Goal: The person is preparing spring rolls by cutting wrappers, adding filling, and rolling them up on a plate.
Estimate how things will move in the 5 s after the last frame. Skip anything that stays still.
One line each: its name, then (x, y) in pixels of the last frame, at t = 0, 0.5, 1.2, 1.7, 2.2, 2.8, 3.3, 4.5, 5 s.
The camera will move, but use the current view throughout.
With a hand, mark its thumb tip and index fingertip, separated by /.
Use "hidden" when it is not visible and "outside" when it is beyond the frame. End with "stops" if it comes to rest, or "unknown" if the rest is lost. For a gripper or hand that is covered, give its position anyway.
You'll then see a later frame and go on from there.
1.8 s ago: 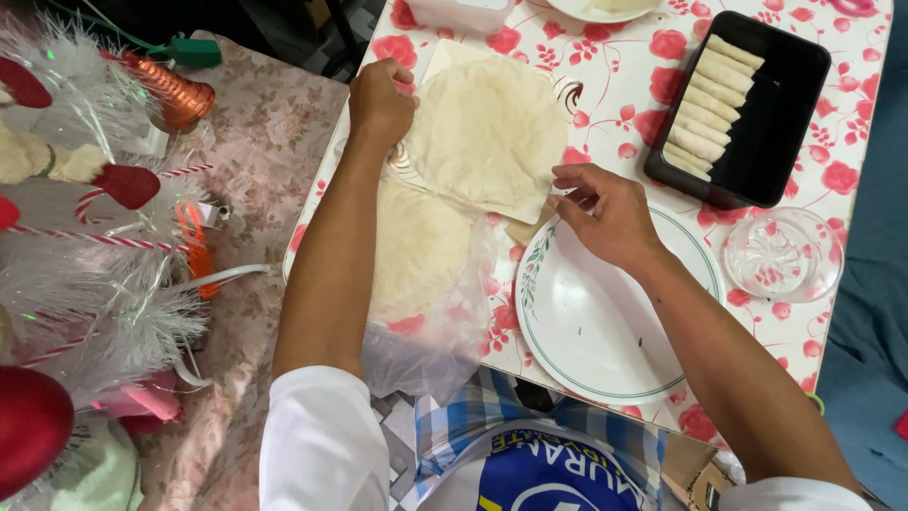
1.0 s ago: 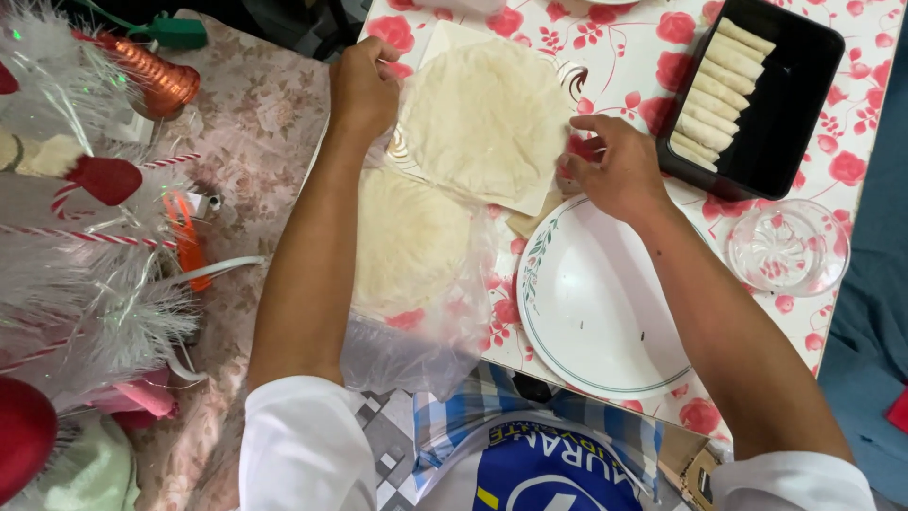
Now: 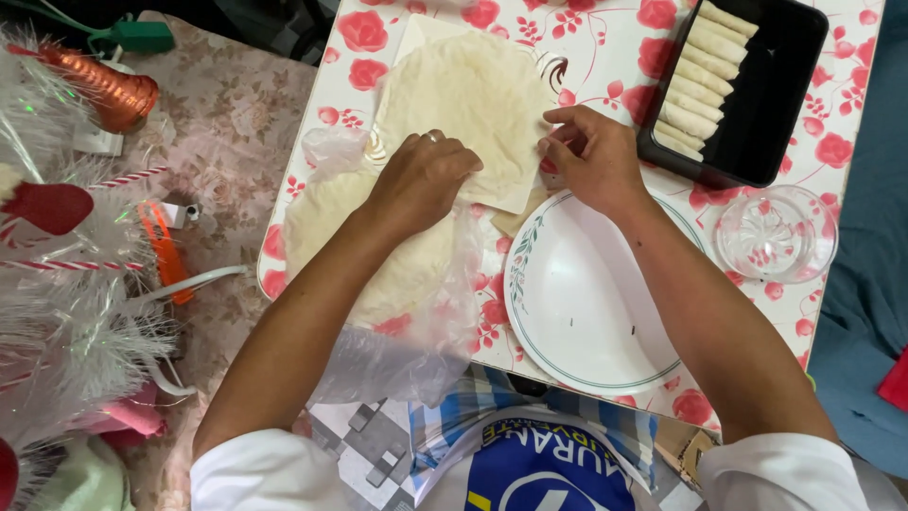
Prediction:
thin round spring roll wrapper: (467, 109) (467, 109) (467, 109) (467, 104) (470, 100) (467, 91) (461, 84) (428, 65) (440, 33)
left hand: (462, 175)/(472, 175) (474, 182)/(485, 174) (470, 167)/(482, 149) (478, 176)/(491, 159) (471, 160)/(481, 137) (496, 158)/(485, 133) (487, 144)/(487, 128) (401, 24)/(402, 33) outside/(413, 18)
right hand: (553, 146)/(548, 120) (556, 145)/(553, 120) (526, 181)/(521, 152) (524, 154)/(522, 146) (535, 163)/(534, 136) (522, 135)/(516, 127) (510, 120)/(506, 103) (515, 130)/(512, 107) (559, 69)/(492, 100)

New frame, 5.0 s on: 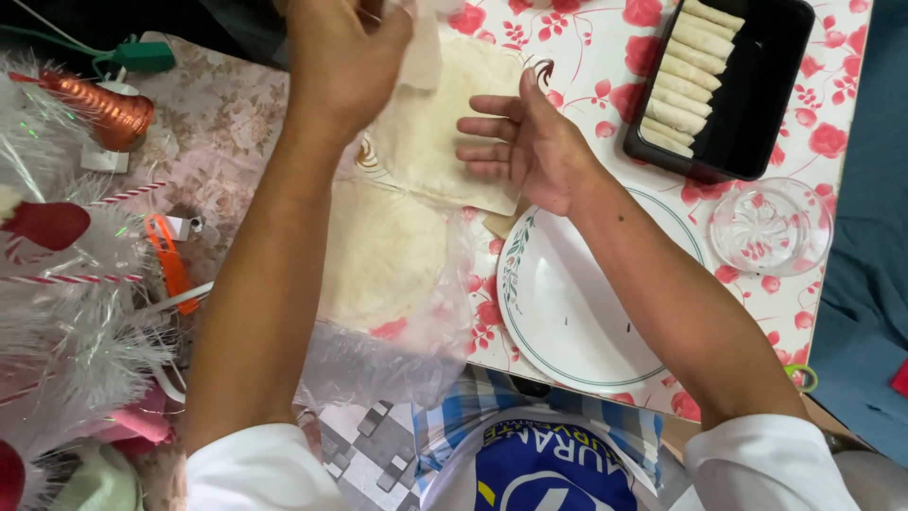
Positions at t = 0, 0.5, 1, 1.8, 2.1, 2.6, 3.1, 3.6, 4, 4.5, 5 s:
thin round spring roll wrapper: (420, 43) (592, 183) (652, 291) (689, 340) (711, 379) (760, 451) (745, 426) (756, 409) (719, 382) (658, 430) (664, 417)
left hand: outside/(388, 31) (549, 224)/(573, 171) (601, 234)/(587, 207) (708, 339)/(683, 305) (670, 360)/(662, 301) (751, 446)/(747, 401) (739, 405)/(721, 376) (725, 370)/(705, 351) (725, 372)/(700, 356) (737, 377)/(729, 351) (642, 360)/(615, 296)
right hand: (533, 73)/(473, 105) (702, 127)/(548, 127) (790, 268)/(659, 232) (696, 357)/(711, 312) (756, 428)/(742, 392) (791, 483)/(783, 441) (794, 428)/(792, 416) (838, 390)/(817, 428) (813, 341)/(793, 351) (812, 413)/(700, 348) (794, 425)/(689, 336)

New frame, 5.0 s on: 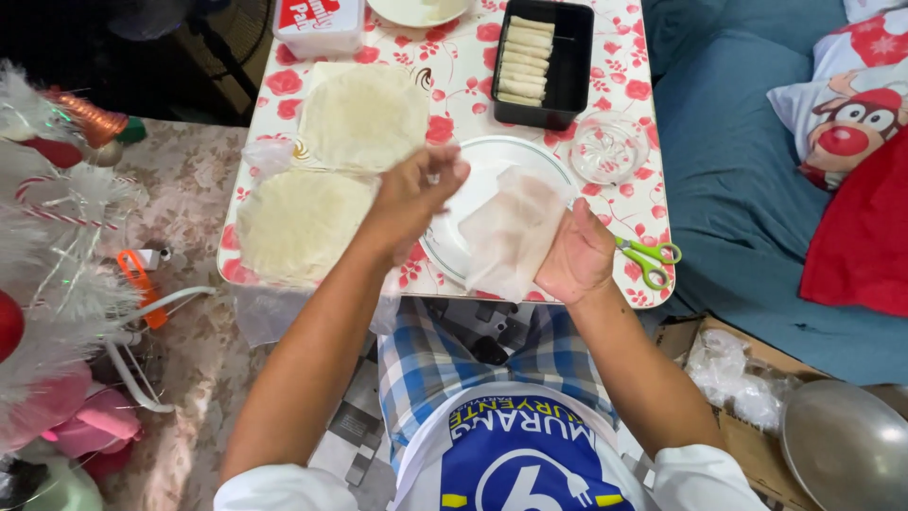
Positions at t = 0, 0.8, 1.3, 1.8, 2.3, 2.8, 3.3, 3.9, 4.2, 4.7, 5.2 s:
thin round spring roll wrapper: (514, 231) (493, 238) (490, 225) (501, 223) (488, 209) (478, 227) (484, 189) (504, 209) (487, 222) (470, 213) (483, 181)
left hand: (468, 169)/(460, 155) (477, 209)/(478, 175) (461, 175)/(461, 150) (484, 214)/(479, 198) (475, 187)/(469, 181) (503, 198)/(510, 185) (476, 223)/(472, 170) (458, 184)/(449, 175) (491, 191)/(518, 167) (480, 180)/(499, 161) (464, 168)/(446, 167)
right hand: (583, 197)/(517, 174) (516, 246)/(508, 230) (507, 198)/(506, 204) (517, 190)/(512, 202) (517, 191)/(512, 188) (485, 232)/(479, 159) (488, 194)/(505, 186) (566, 217)/(563, 201) (598, 253)/(515, 210) (506, 215)/(515, 213) (513, 180)/(526, 189)

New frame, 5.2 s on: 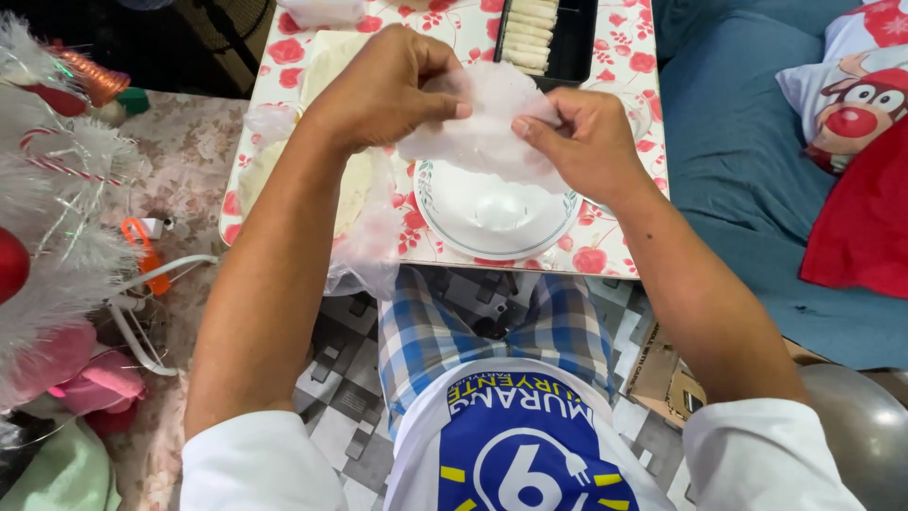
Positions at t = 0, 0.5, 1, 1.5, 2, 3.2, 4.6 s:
thin round spring roll wrapper: (485, 128) (494, 190) (493, 184) (491, 182) (496, 183) (498, 181) (504, 173)
left hand: (467, 113)/(448, 110) (477, 164)/(477, 158) (486, 148)/(485, 147) (483, 143)/(482, 145) (485, 145)/(483, 146) (487, 137)/(484, 139) (486, 135)/(483, 136)
right hand: (515, 127)/(528, 138) (526, 182)/(523, 182) (526, 167)/(528, 171) (523, 167)/(531, 167) (523, 171)/(533, 163) (525, 160)/(533, 153) (485, 259)/(496, 225)

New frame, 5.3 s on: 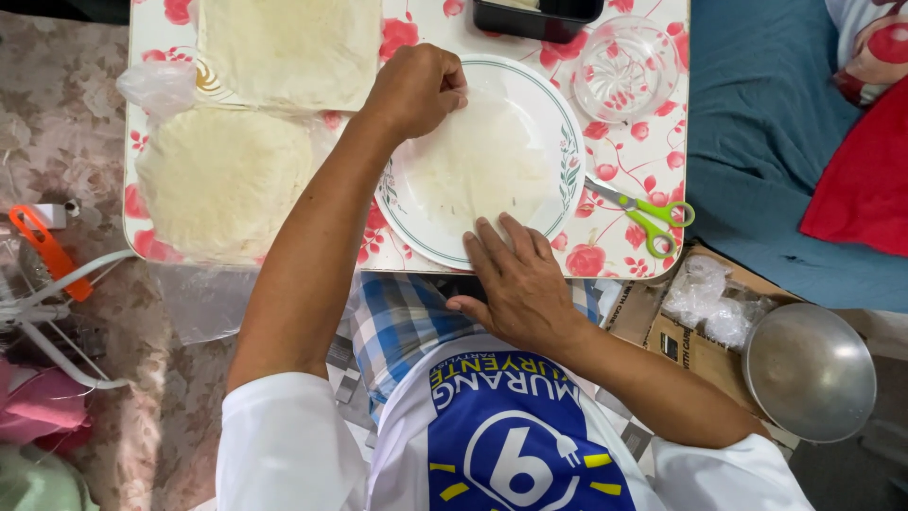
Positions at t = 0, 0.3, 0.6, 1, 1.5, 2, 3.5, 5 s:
left hand: (460, 101)/(455, 104) (458, 99)/(455, 103) (457, 98)/(454, 102) (456, 98)/(453, 103) (456, 95)/(453, 62) (461, 174)/(434, 92) (438, 176)/(410, 97) (437, 179)/(407, 101)
right hand: (447, 303)/(469, 238) (460, 309)/(471, 244) (464, 309)/(475, 242) (461, 318)/(468, 252) (469, 321)/(475, 255) (497, 205)/(489, 185) (546, 169)/(525, 149) (535, 174)/(524, 149)

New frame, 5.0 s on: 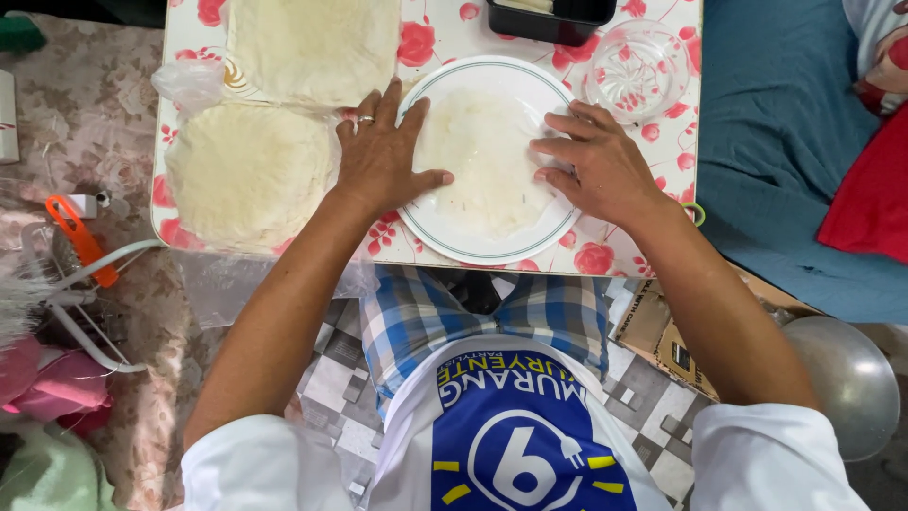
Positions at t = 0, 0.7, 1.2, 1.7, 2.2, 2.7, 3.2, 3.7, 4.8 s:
left hand: (449, 178)/(423, 102) (468, 157)/(436, 87) (459, 158)/(430, 87) (458, 160)/(431, 89) (459, 173)/(444, 99) outside (807, 442)/(859, 470) (702, 407)/(723, 372) (744, 400)/(749, 363)
right hand: (545, 175)/(535, 150) (501, 186)/(496, 150) (499, 181)/(495, 150) (506, 170)/(503, 136) (557, 214)/(553, 181) (662, 292)/(681, 277) (740, 344)/(754, 331) (760, 364)/(746, 354) outside

